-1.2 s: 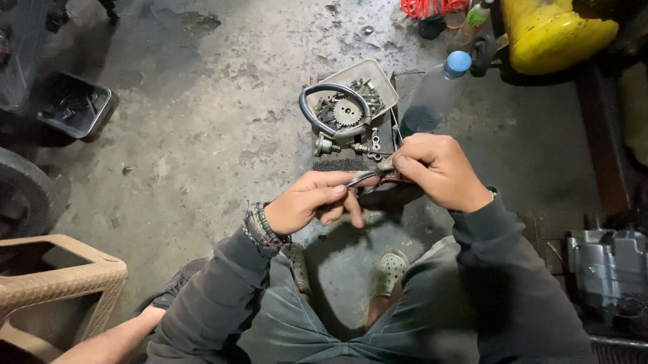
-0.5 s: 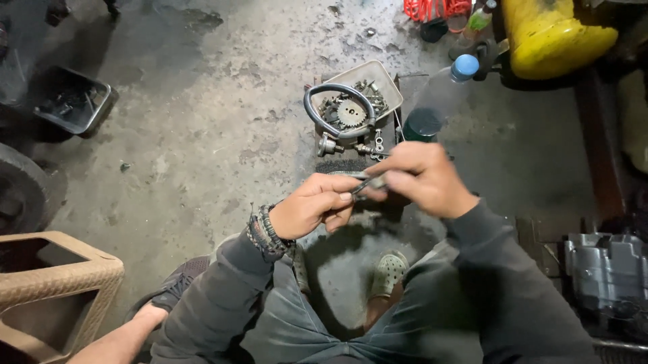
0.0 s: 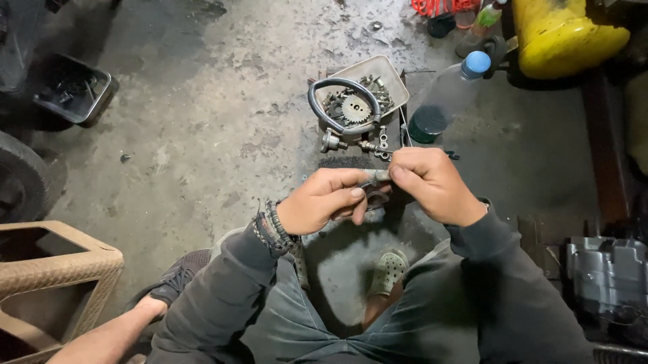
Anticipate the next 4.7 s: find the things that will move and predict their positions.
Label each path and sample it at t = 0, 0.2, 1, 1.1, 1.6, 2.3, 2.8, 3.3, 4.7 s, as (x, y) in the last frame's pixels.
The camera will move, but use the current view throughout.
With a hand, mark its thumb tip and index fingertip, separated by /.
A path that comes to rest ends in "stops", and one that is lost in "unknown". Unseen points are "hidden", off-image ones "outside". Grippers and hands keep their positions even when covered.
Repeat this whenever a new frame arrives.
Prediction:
small wooden-handled brush: (384, 175) (396, 170) (382, 190) (403, 174) (381, 188) (408, 170) (396, 167) (390, 172) (393, 175)
left hand: (359, 193)/(382, 195) (357, 191)/(385, 182) (358, 192)/(383, 194) (359, 192)/(385, 191) (363, 202)/(370, 220) (357, 193)/(385, 184) (354, 201)/(388, 195) (351, 191)/(378, 187) (351, 193)/(378, 196)
right hand: (395, 166)/(400, 189) (404, 159)/(405, 174) (368, 196)/(362, 169) (388, 177)/(381, 158) (367, 194)/(359, 169) (390, 178)/(383, 149) (404, 155)/(382, 174) (397, 166)/(391, 171) (385, 183)/(384, 166)

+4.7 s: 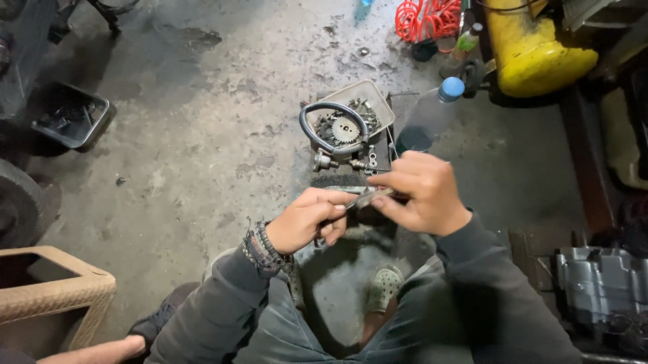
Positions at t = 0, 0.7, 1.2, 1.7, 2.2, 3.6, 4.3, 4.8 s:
small curved metal part: (350, 205) (346, 210) (340, 213) (342, 209) (346, 204) (340, 212) stops
left hand: (341, 212)/(366, 214) (348, 205)/(364, 219) (342, 200)/(369, 196) (343, 199)/(372, 191) (340, 199)/(368, 190) (343, 200)/(358, 214) (348, 204)/(373, 215) (349, 200)/(379, 207)
right hand: (372, 202)/(372, 186) (362, 206)/(361, 185) (373, 198)/(374, 173) (359, 207)/(357, 178) (357, 210)/(359, 184) (371, 196)/(373, 169) (359, 211)/(357, 181) (364, 202)/(364, 173)

